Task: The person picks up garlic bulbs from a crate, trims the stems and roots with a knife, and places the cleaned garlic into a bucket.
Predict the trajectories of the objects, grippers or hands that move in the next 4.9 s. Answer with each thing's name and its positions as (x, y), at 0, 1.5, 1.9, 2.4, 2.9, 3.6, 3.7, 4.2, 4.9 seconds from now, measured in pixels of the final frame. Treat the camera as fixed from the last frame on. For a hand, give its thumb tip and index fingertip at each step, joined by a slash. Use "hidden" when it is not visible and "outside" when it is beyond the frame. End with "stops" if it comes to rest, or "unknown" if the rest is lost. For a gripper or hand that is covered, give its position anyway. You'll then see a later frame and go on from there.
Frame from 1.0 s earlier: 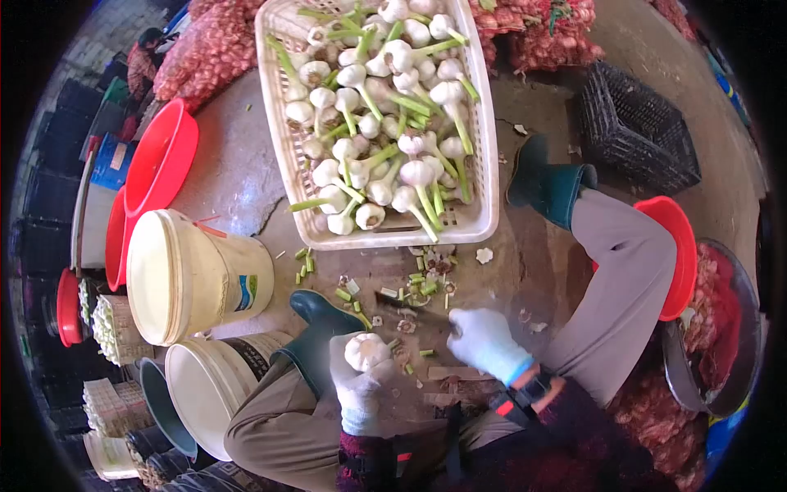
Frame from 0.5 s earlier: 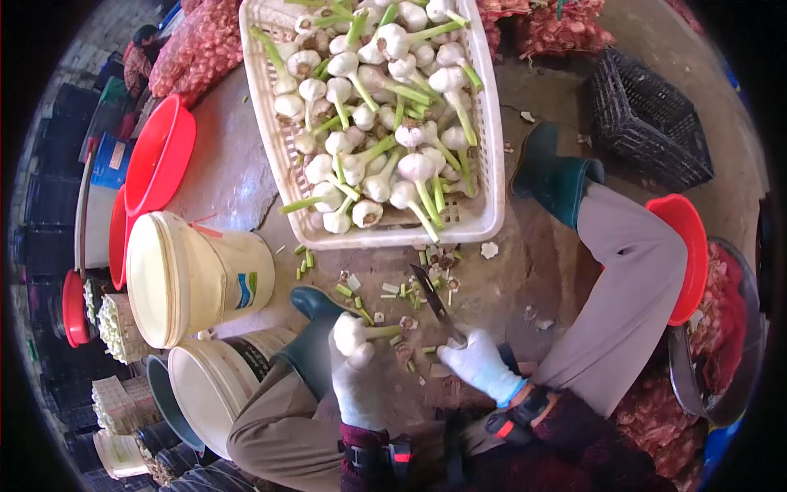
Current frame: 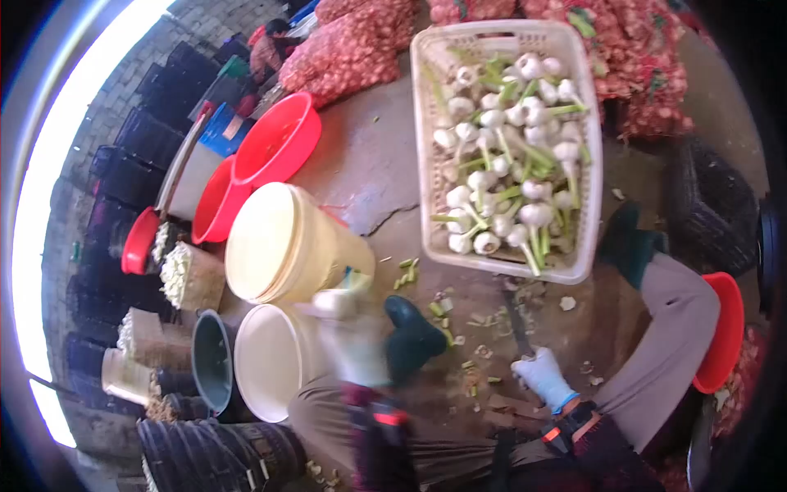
dark-bladed knife: (516, 322) (489, 370) (485, 370) (539, 318) (510, 330) (524, 317) (527, 309) (487, 374) (510, 339)
garlic bulb with green stem: (518, 235) (477, 339) (479, 333) (460, 323) hidden hidden hidden hidden hidden
garlic bulb with green stem: (459, 220) (459, 220) (459, 220) (459, 220) (459, 220) (453, 212) (456, 236) (468, 343) (468, 331)
left hand: (347, 309)/(345, 296) (486, 350)/(473, 334) (474, 344)/(469, 338) (469, 330)/(461, 321) (307, 272)/(314, 258) (451, 237)/(443, 205) (463, 254)/(447, 230) (480, 356)/(468, 331) (484, 348)/(465, 320)
right hand: (515, 367)/(515, 365) (528, 387)/(531, 373) (522, 373)/(523, 365) (517, 352)/(524, 358) (513, 368)/(515, 358) (526, 348)/(530, 349) (528, 345)/(533, 346) (521, 390)/(531, 377) (531, 363)/(533, 360)

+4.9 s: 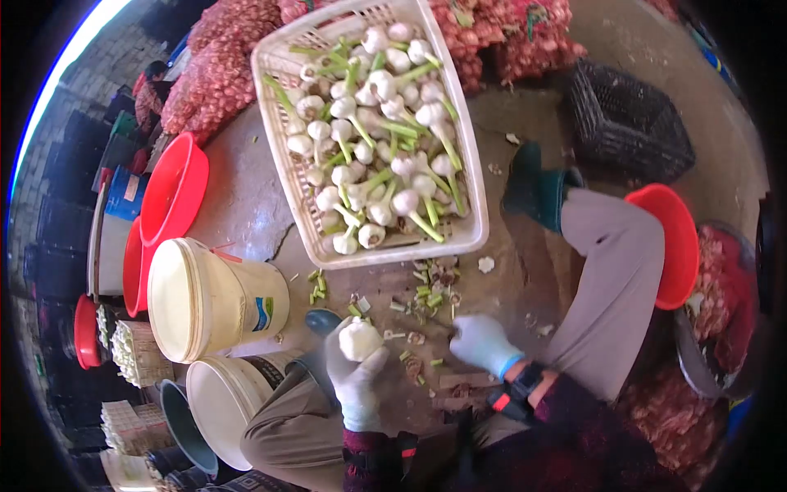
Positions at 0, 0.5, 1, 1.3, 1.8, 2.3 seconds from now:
dark-bladed knife: (427, 323) (413, 323) (428, 304) (430, 290) (438, 285) (396, 378)
garlic bulb with green stem: (359, 339) (316, 321) hidden hidden hidden hidden
garlic bulb with green stem: (327, 198) (327, 198) (327, 198) (327, 198) (316, 204) (357, 356)
left hand: (380, 352)/(356, 327) (307, 327)/(310, 316) (327, 207)/(318, 195) (324, 228)/(322, 217) (329, 203)/(321, 195) (378, 368)/(357, 344)
right hand: (458, 341)/(460, 337) (431, 358)/(434, 357) (437, 342)/(443, 336) (437, 333)/(441, 325) (445, 323)/(448, 313) (444, 374)/(441, 365)

